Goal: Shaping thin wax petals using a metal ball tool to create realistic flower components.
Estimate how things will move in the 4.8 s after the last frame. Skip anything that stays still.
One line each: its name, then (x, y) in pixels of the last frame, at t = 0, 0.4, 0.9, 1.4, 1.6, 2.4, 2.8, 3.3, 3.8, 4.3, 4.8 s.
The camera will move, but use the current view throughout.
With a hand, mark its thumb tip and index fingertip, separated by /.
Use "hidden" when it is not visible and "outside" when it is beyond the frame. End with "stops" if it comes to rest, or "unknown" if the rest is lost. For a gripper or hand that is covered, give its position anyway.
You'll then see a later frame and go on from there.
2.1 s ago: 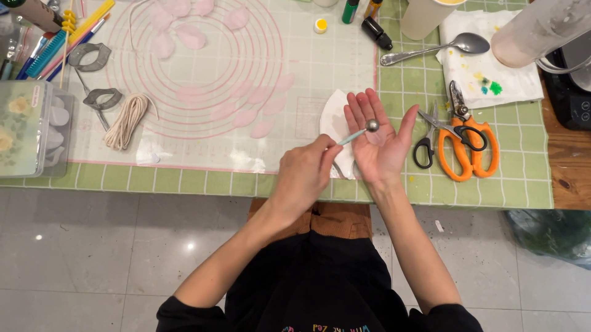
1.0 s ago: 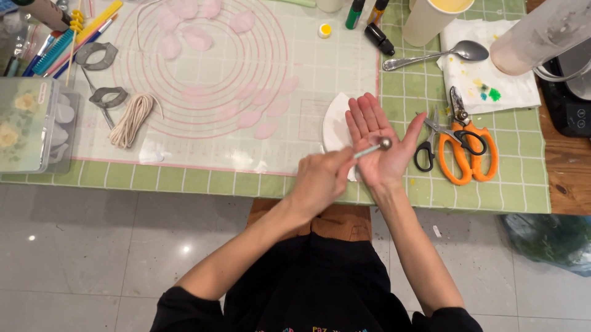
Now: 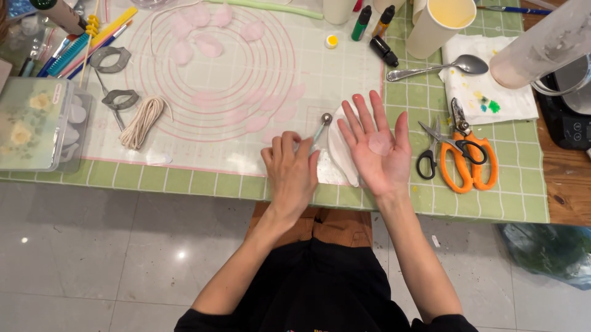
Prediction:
pink wax petal: (380, 143) (352, 142) (344, 145) (344, 143) (342, 146) (346, 142) (348, 141) (348, 146) (349, 151) (351, 147) (346, 151)
left hand: (314, 150)/(310, 141) (348, 136)/(341, 134) (337, 140)/(341, 132) (334, 134)/(339, 126) (335, 136)/(337, 133) (340, 140)/(337, 139) (345, 142)/(340, 141) (348, 142)/(343, 140) (323, 117)/(313, 126) (346, 147)/(344, 140) (342, 145)/(334, 140)
right hand: (406, 112)/(372, 92) (362, 131)/(340, 121) (354, 145)/(340, 145) (351, 143)/(337, 138) (348, 146)/(339, 137) (354, 144)/(355, 134) (349, 148)/(351, 135) (350, 151)/(352, 138) (354, 148)/(352, 141) stops

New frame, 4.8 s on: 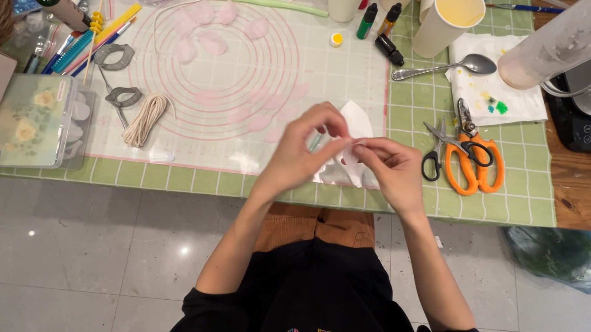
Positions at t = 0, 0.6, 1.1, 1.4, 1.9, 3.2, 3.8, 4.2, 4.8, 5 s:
pink wax petal: (352, 151) (356, 147) (352, 148) (345, 143) (335, 151) (236, 53) (235, 40) stops
left hand: (348, 145)/(340, 139) (354, 147)/(351, 144) (351, 141)/(349, 134) (342, 132)/(342, 124) (336, 143)/(338, 139) (236, 52)/(226, 48) (197, 108)/(200, 103) (194, 96)/(194, 94) (194, 93)/(197, 88) (192, 95)/(197, 88)
right hand: (360, 151)/(357, 143) (364, 148)/(361, 135) (357, 147)/(356, 133) (351, 151)/(349, 133) (345, 159)/(341, 136) (382, 143)/(379, 132) (383, 140)/(379, 131) (386, 141)/(382, 131) stops

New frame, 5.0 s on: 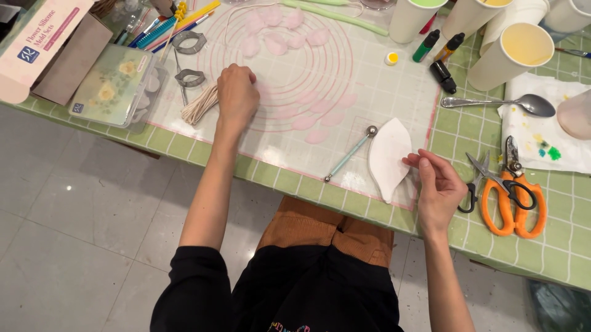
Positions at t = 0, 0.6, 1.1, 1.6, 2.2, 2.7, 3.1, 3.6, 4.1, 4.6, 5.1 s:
pink wax petal: (262, 93) (262, 93) (262, 93) hidden hidden (260, 82) (345, 133) (391, 170) (390, 169) (390, 170) hidden
white silicone petal mold, top half: (390, 158) (390, 158) (390, 158) (390, 158) (390, 158) (391, 157) (388, 144) (418, 137) (415, 139) (409, 143) (390, 155)
left hand: (246, 86)/(252, 81) (243, 82)/(246, 77) (243, 86)/(246, 79) (280, 98)/(263, 86) (277, 99)/(272, 96) (257, 73)/(257, 76) (337, 108)/(339, 110) (393, 154)/(391, 153) (384, 149)/(387, 150) (379, 150)/(383, 148) (361, 169)/(375, 162)
right hand: (424, 160)/(421, 151) (424, 161)/(420, 151) (424, 162)/(421, 152) (425, 163)/(420, 154) (392, 183)/(400, 160) (385, 204)/(391, 174) (406, 174)/(396, 169) (454, 136)/(431, 141) (449, 140)/(428, 144) (441, 150)/(426, 151) (396, 198)/(394, 179)

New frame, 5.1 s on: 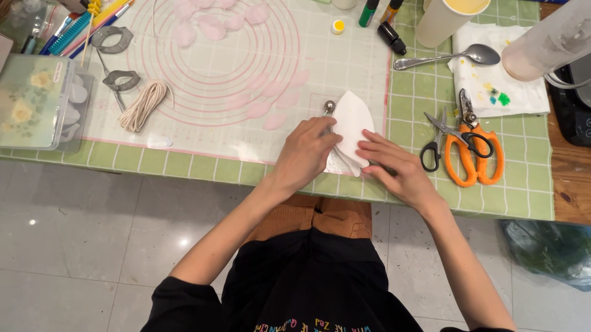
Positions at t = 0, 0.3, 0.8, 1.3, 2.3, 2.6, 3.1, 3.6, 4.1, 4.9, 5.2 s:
white silicone petal mold, bottom half: (346, 152) (346, 152) hidden hidden hidden hidden hidden (351, 135) stops
left hand: (326, 148)/(338, 139) (326, 153)/(342, 142) (332, 156)/(342, 145) (345, 170)/(349, 161) (349, 152)/(357, 147) (366, 164)/(358, 142) (363, 150)/(357, 146) (344, 154)/(355, 138) (347, 160)/(351, 136) (343, 153)/(350, 145) (344, 148)/(348, 143)
right hand: (364, 171)/(359, 153) (360, 181)/(355, 158) (360, 182)/(356, 158) (370, 181)/(365, 157) (370, 158)/(366, 145) (371, 153)/(363, 142) (371, 153)/(367, 141) (361, 161)/(366, 140) (377, 151)/(368, 140) (377, 147)/(372, 134) (376, 150)/(368, 134)

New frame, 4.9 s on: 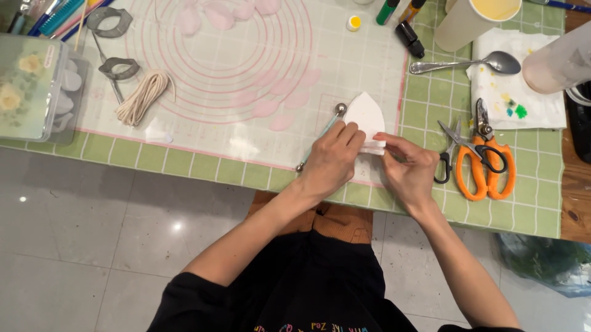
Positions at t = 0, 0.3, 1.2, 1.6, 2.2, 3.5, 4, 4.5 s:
left hand: (349, 151)/(357, 144) (349, 146)/(355, 141) (349, 142)/(354, 137) (363, 146)/(358, 136) (352, 147)/(358, 122) (357, 132)/(362, 122) (381, 149)/(372, 129) (379, 141)/(371, 136)
right hand: (384, 146)/(379, 133) (383, 150)/(376, 133) (387, 147)/(378, 131) (373, 151)/(375, 130) (369, 134)/(368, 126) (366, 136)/(371, 126) (373, 139)/(378, 132) (388, 146)/(364, 154)

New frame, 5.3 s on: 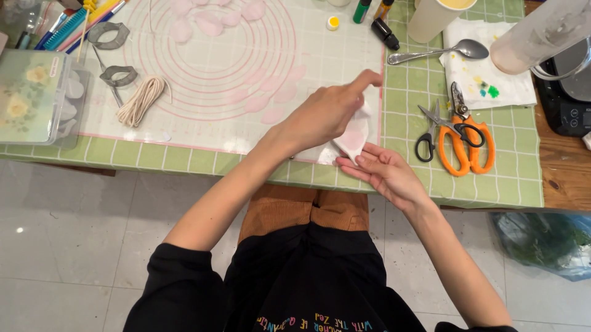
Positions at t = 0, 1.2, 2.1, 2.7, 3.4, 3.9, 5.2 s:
metal ball tool with teal handle: hidden hidden (309, 107) (342, 125) (335, 133) (346, 116) (344, 132)
pink wax petal: (350, 138) (374, 102) (379, 111) (373, 117) (369, 121) (363, 123) (371, 133)
white silicone petal mold, top half: (364, 107) (341, 125) stops
left hand: (359, 111)/(373, 99) (366, 122)/(363, 113) (312, 114)/(304, 116) (343, 130)/(336, 131) (344, 142)/(330, 133) (351, 119)/(345, 108) (342, 142)/(339, 134)
right hand: (361, 154)/(347, 147) (446, 108)/(381, 97) (409, 90)/(377, 71) (393, 93)/(368, 83) (389, 93)/(362, 84) (383, 98)/(359, 74) (392, 97)/(368, 83)

